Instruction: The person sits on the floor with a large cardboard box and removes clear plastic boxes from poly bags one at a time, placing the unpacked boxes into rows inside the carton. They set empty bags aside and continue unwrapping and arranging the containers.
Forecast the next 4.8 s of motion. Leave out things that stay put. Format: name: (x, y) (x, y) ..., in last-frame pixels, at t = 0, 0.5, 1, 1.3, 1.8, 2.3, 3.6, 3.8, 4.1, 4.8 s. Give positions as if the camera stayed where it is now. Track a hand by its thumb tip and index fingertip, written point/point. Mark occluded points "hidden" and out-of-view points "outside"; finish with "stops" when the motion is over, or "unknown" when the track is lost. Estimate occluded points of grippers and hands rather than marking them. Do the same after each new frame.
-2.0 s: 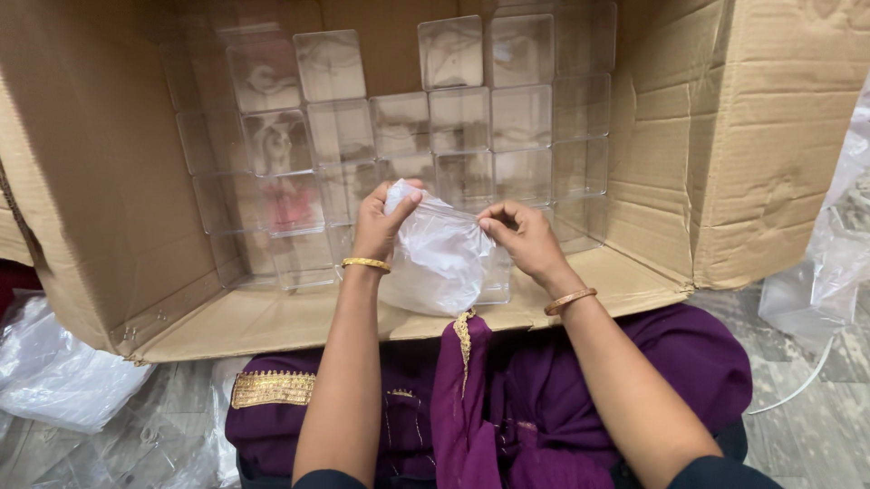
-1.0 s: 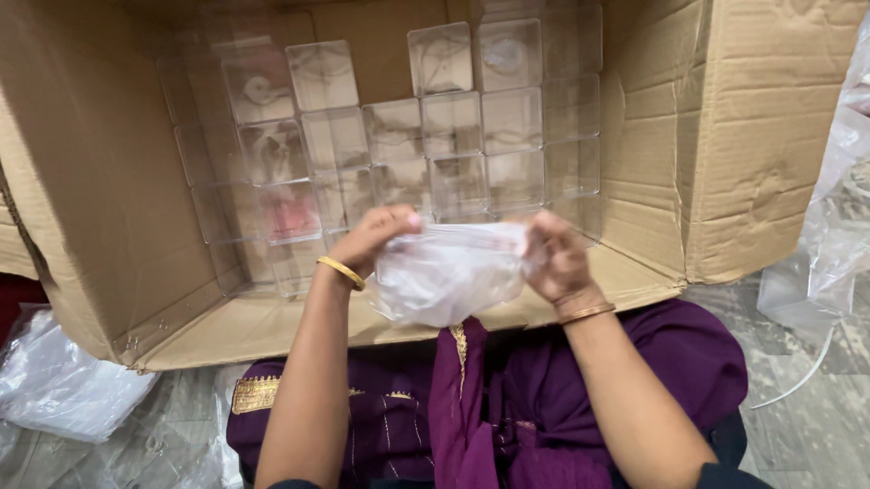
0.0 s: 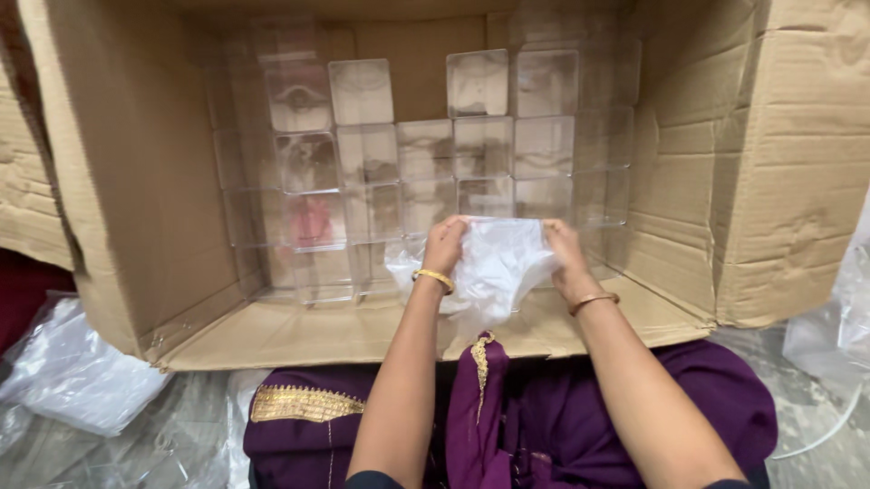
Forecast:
bunch of clear poly bags: (455, 272) (429, 274) (449, 279) (454, 282) (439, 282) (457, 277) (461, 285) (465, 290) (433, 282) (401, 290)
clear plastic box: (503, 255) (494, 262) (568, 247) (583, 269) (593, 261) stops
clear plastic box: hidden hidden hidden (492, 280) (492, 280) (492, 280) (492, 280) (491, 285) (495, 269) (481, 326)
left hand: (471, 215)/(482, 219) (463, 221)/(464, 228) (453, 230)/(458, 221) (437, 221)/(454, 230) (437, 218)/(457, 239) (470, 232)/(473, 227) (456, 236)/(444, 236) (463, 239)/(453, 243) (467, 221)/(477, 228) (476, 231)/(470, 239)
right hand: (534, 214)/(523, 216) (526, 219)/(493, 223) (587, 210)/(573, 200) (578, 236)/(581, 213) (464, 276)/(462, 249) (500, 246)/(494, 238) (516, 231)/(517, 227) (516, 242)/(514, 244) (519, 216)/(502, 219) (478, 250)/(449, 254)

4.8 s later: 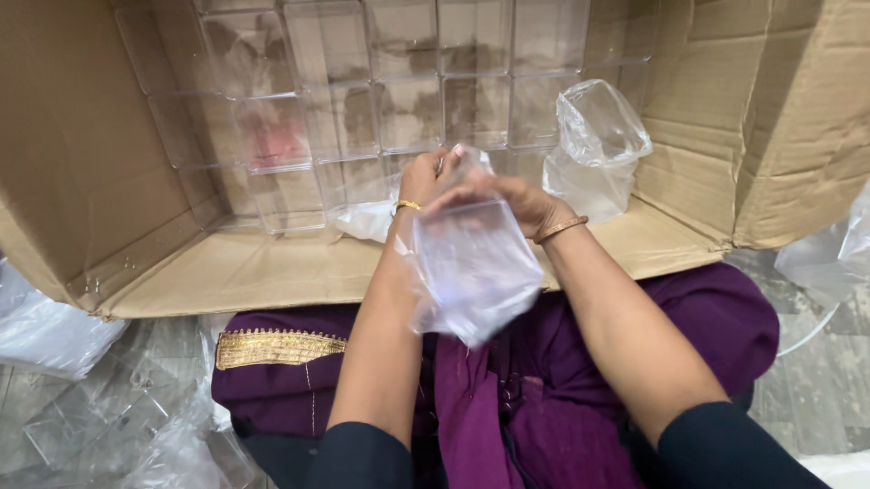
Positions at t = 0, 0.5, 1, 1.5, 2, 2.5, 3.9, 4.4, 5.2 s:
bunch of clear poly bags: (381, 215) (433, 191) (430, 189) (443, 173) (434, 145) (396, 117) (440, 170) (402, 161) (423, 190)
clear plastic box: (473, 258) (514, 206) (506, 207) stops
clear plastic box: (402, 38) (402, 38) (402, 38) (402, 38) (402, 38) (402, 38) (482, 115) (468, 192) (519, 153)
left hand: (465, 143)/(458, 153) (389, 113)/(416, 115) (377, 115)/(419, 118) (448, 124)/(448, 101) (425, 72)/(438, 83) (374, 43)/(371, 65) (443, 70)/(442, 79) (471, 80)/(463, 107) (379, 101)/(408, 102)
right hand: (470, 167)/(434, 172) (529, 177)/(520, 170) (458, 168)/(461, 143) (480, 116)/(481, 111) (477, 55)/(475, 49) outside/(486, 8) (516, 58)/(518, 60) (499, 95)/(458, 116) (532, 147)/(548, 142)

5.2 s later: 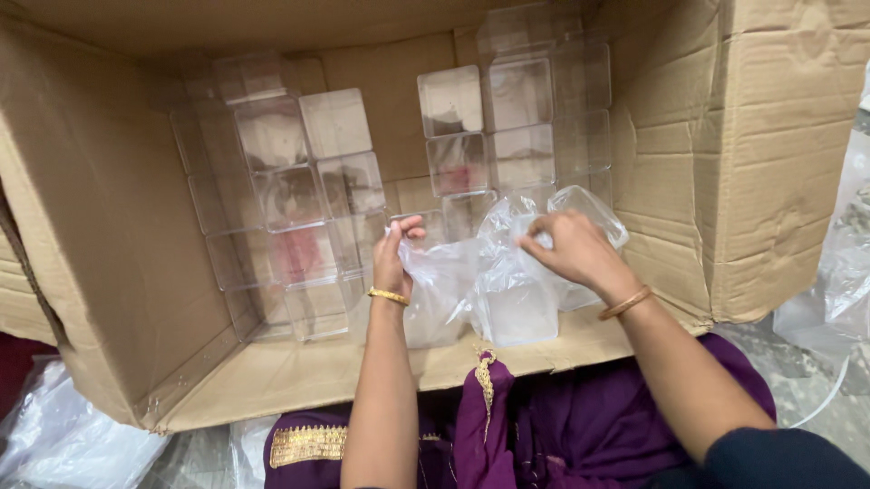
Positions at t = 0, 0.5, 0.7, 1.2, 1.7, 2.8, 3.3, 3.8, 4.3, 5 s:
bunch of clear poly bags: (435, 288) (438, 274) (437, 274) (423, 284) (419, 295) (410, 276) (420, 299) (451, 274) (457, 265) (458, 249)
clear plastic box: (415, 234) (415, 234) (415, 234) (415, 234) (417, 242) (464, 253) (502, 296) (583, 309) stops
left hand: (393, 220)/(416, 217) (417, 228)/(419, 217) (418, 221)/(425, 220) (405, 243)/(406, 255) (394, 240)/(394, 222) (420, 191)/(418, 186) (447, 185)/(433, 210) (447, 188)/(461, 188) (452, 182)/(472, 186) (420, 162)/(423, 176)
right hand: (524, 246)/(537, 239) (463, 225)/(459, 224) (463, 221)/(459, 217) (505, 205)/(496, 212) (444, 230)/(439, 209) (478, 195)/(454, 193) (505, 183)/(461, 212) (570, 262)/(582, 268) (485, 219)/(483, 213) (521, 166)/(513, 182)

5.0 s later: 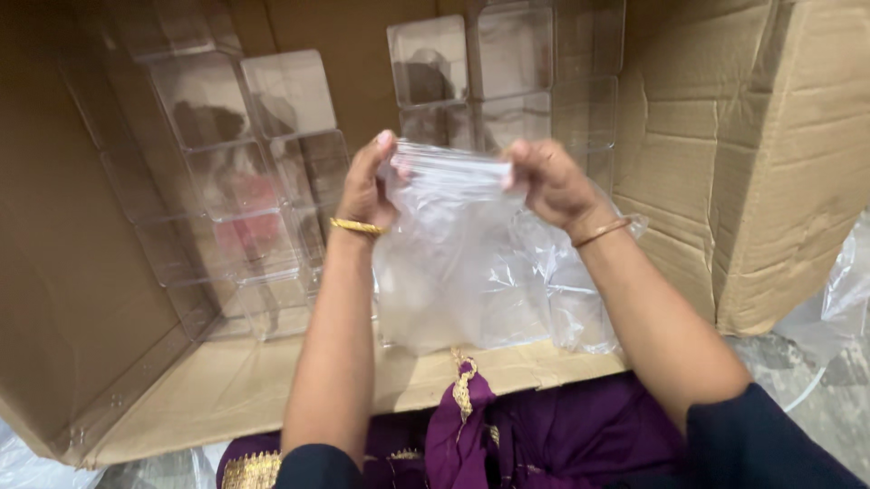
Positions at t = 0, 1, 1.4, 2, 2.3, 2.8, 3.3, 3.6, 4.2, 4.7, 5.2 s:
bunch of clear poly bags: (438, 244) (435, 168) (440, 216) (415, 237) (444, 232) (443, 224) (432, 233) (427, 249) (425, 210) stops
clear plastic box: (428, 61) (448, 89) (461, 167) (496, 185) (505, 310) (537, 323) (529, 329) stops
clear plastic box: (438, 128) (438, 128) (438, 128) (438, 128) (438, 128) (438, 128) (438, 128) (438, 128) (437, 136) (450, 147) (454, 158)
left hand: (393, 138)/(397, 155) (386, 66)/(393, 64) (416, 125)/(423, 135) (423, 112)/(421, 137) (492, 133)/(472, 145) (403, 102)/(437, 123) (445, 153)/(457, 150) (413, 168)/(425, 181) (397, 112)/(392, 122) (400, 115)/(409, 123) (391, 109)/(407, 133)
right hand: (515, 147)/(504, 165) (506, 54)/(504, 47) (499, 109)/(494, 111) (518, 125)/(487, 131) (490, 250)/(461, 247) (533, 245)/(534, 220) (495, 167)/(483, 159) (490, 196)/(491, 215) (480, 109)/(464, 77) (490, 116)/(478, 102) (492, 122)/(485, 98)

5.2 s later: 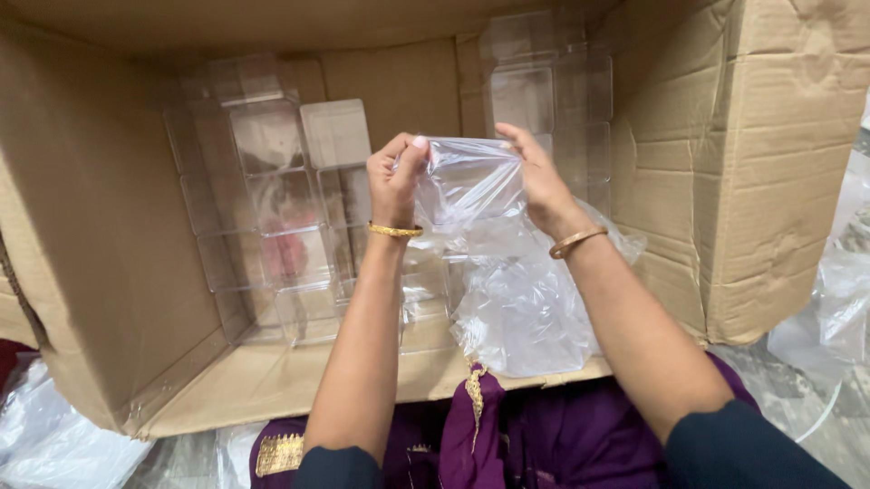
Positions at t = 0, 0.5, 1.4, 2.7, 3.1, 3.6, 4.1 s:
bunch of clear poly bags: (442, 231) (424, 241) (401, 233) (408, 221) (378, 183) (370, 177) (388, 211)
clear plastic box: (469, 183) (485, 229) (425, 317) stops
clear plastic box: (336, 133) (336, 133) (336, 133) (336, 133) (355, 131) (358, 136) (376, 195)
left hand: (420, 142)/(431, 161) (430, 135)/(428, 136) (369, 104)/(412, 114) (350, 181)/(343, 196) (305, 137)/(308, 114) (307, 128)/(307, 107) (334, 162)/(333, 169)
right hand: (501, 156)/(495, 137) (523, 129)/(448, 158) (475, 147)/(458, 135) (481, 158)/(468, 178) (387, 95)/(379, 89) (392, 103)/(386, 92) (398, 146)/(388, 152)

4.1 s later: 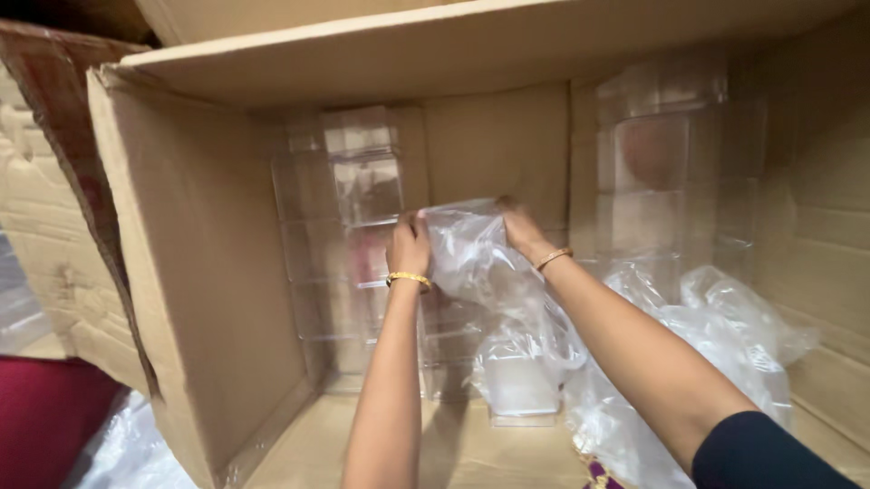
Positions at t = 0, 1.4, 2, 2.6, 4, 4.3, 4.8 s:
clear plastic box: (639, 441) (639, 441) (639, 441) (639, 441) (665, 431) (658, 416) (651, 438)
clear plastic box: (522, 383) (522, 383) (508, 408) (507, 414) (528, 369) (518, 356) (527, 353)
clear plastic box: (465, 242) (609, 344) (650, 350) (642, 341) hidden hidden hidden
left hand: (423, 206)/(421, 211) (391, 289)/(419, 279) (517, 309)/(517, 305) (506, 317)/(505, 304) (638, 342)/(609, 292) (599, 314)/(575, 300) (609, 320)/(602, 295)
right hand: (493, 192)/(479, 196) (585, 276)/(589, 249) (617, 306)/(624, 269) (666, 300)/(650, 279) (604, 312)/(605, 293) (702, 354)/(708, 320) (627, 354)/(635, 331)

